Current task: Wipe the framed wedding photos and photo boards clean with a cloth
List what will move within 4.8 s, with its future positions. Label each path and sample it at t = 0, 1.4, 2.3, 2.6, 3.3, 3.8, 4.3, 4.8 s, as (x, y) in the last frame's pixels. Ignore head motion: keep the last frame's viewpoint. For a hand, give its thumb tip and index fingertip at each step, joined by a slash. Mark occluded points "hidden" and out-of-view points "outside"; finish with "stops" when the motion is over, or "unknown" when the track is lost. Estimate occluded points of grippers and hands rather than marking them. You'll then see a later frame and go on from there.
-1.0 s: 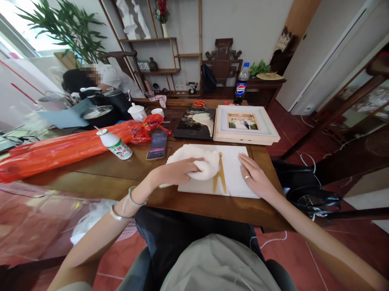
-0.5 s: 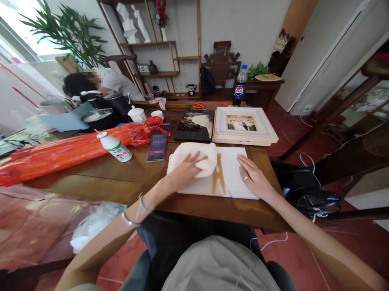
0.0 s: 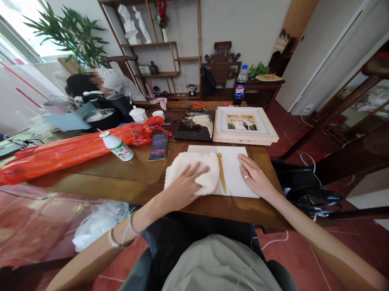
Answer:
white cleaning cloth: (193, 172) (210, 170) (227, 153) (216, 157) (213, 160) (226, 161) (193, 183) (175, 173)
white photo board with couple close-up: (220, 171) (220, 171) (220, 171) (220, 171) (220, 171) (220, 171) (220, 171) (226, 177)
left hand: (198, 192)/(197, 192) (226, 194)/(222, 190) (247, 159)/(238, 161) (229, 168)/(227, 165) (227, 175)/(223, 173) (240, 179)/(239, 174) (195, 203)/(197, 209) (187, 181)/(191, 182)
right hand: (240, 168)/(236, 157) (241, 168)/(235, 156) (241, 168)/(234, 159) (242, 169)/(235, 156) (241, 168)/(236, 156) (254, 159)/(250, 150) (235, 185)/(230, 165) (213, 221)/(213, 187)

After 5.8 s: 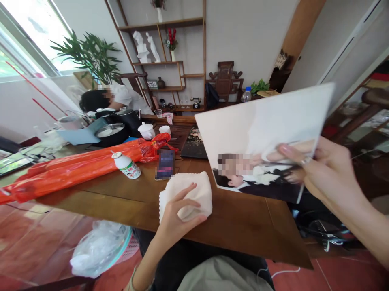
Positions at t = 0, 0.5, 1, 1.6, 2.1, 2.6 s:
white photo board with couple close-up: (263, 145) (209, 160) (195, 139) (195, 134) (199, 135) (198, 132)
left hand: (204, 215)/(202, 205) (199, 174)/(201, 167) (191, 149)/(192, 145) (193, 143)/(193, 140) (193, 154)/(192, 152) (191, 145)/(186, 144)
right hand: (283, 149)/(283, 144) (223, 141)/(219, 146) (224, 149)/(208, 152) (203, 142)/(205, 139) (206, 142)/(208, 139) (206, 139)/(208, 136)

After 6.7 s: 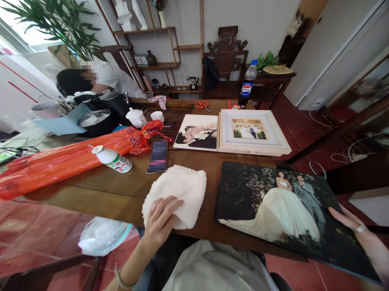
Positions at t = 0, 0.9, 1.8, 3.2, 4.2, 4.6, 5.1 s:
white cleaning cloth: (176, 196) (174, 194) (188, 187) (202, 166) (198, 162) (216, 206) (196, 170)
dark wedding photo board: hidden (253, 198) (238, 194) (234, 199) stops
left hand: (174, 214)/(178, 222) (171, 213)/(177, 220) (193, 200)/(201, 203) (205, 184)/(208, 180) (201, 179)/(206, 175) (213, 229)/(215, 230) (202, 183)/(206, 177)

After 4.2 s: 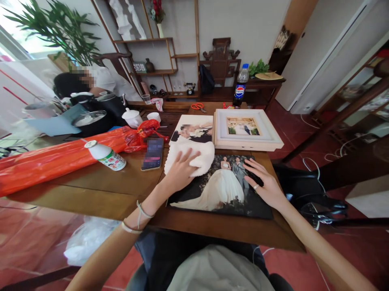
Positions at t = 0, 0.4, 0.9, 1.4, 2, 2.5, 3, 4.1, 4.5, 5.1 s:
white cleaning cloth: (190, 157) (207, 200) (188, 165) (205, 189) (204, 192) (188, 164) (195, 169) (222, 163) (232, 204) (234, 206)
left hand: (193, 174)/(198, 171) (203, 221)/(206, 223) (193, 177)/(199, 172) (208, 216)/(210, 215) (208, 214)/(211, 215) (193, 178)/(200, 174) (205, 191)/(210, 185) (225, 171)/(230, 173) (248, 229)/(244, 222) (254, 233)/(249, 221)
right hand: (246, 177)/(241, 167) (246, 177)/(242, 169) (249, 186)/(244, 172) (248, 182)/(242, 171) (247, 182)/(241, 170) (246, 180)/(240, 169) (247, 182)/(241, 171) (248, 182)/(243, 170) (254, 177)/(245, 166) (253, 178)/(246, 165)

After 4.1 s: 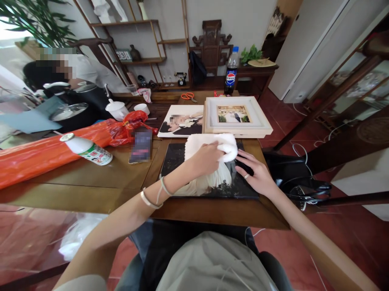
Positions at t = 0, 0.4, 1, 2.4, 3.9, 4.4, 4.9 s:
white cleaning cloth: (211, 150) (221, 189) (223, 191) (199, 177) (185, 193) (176, 150) (182, 173)
left hand: (213, 158)/(220, 159) (235, 212)/(232, 205) (241, 214)/(237, 204) (202, 201)/(205, 203) (189, 221)/(189, 218) (182, 164)/(187, 159) (185, 196)/(187, 194)

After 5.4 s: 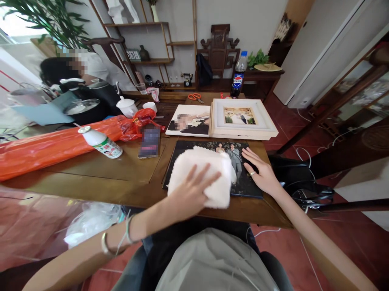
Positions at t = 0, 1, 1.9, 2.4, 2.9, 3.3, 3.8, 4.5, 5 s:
white cleaning cloth: (201, 176) (210, 176) (187, 167) (187, 173) (219, 161) (187, 151) (206, 159) (218, 181) (185, 156)
left hand: (205, 198)/(205, 197) (210, 197)/(213, 196) (188, 186)/(189, 190) (188, 195)/(189, 198) (226, 180)/(226, 176) (196, 165)/(198, 162) (210, 176)/(214, 175) (225, 204)/(222, 205) (198, 169)/(199, 166)

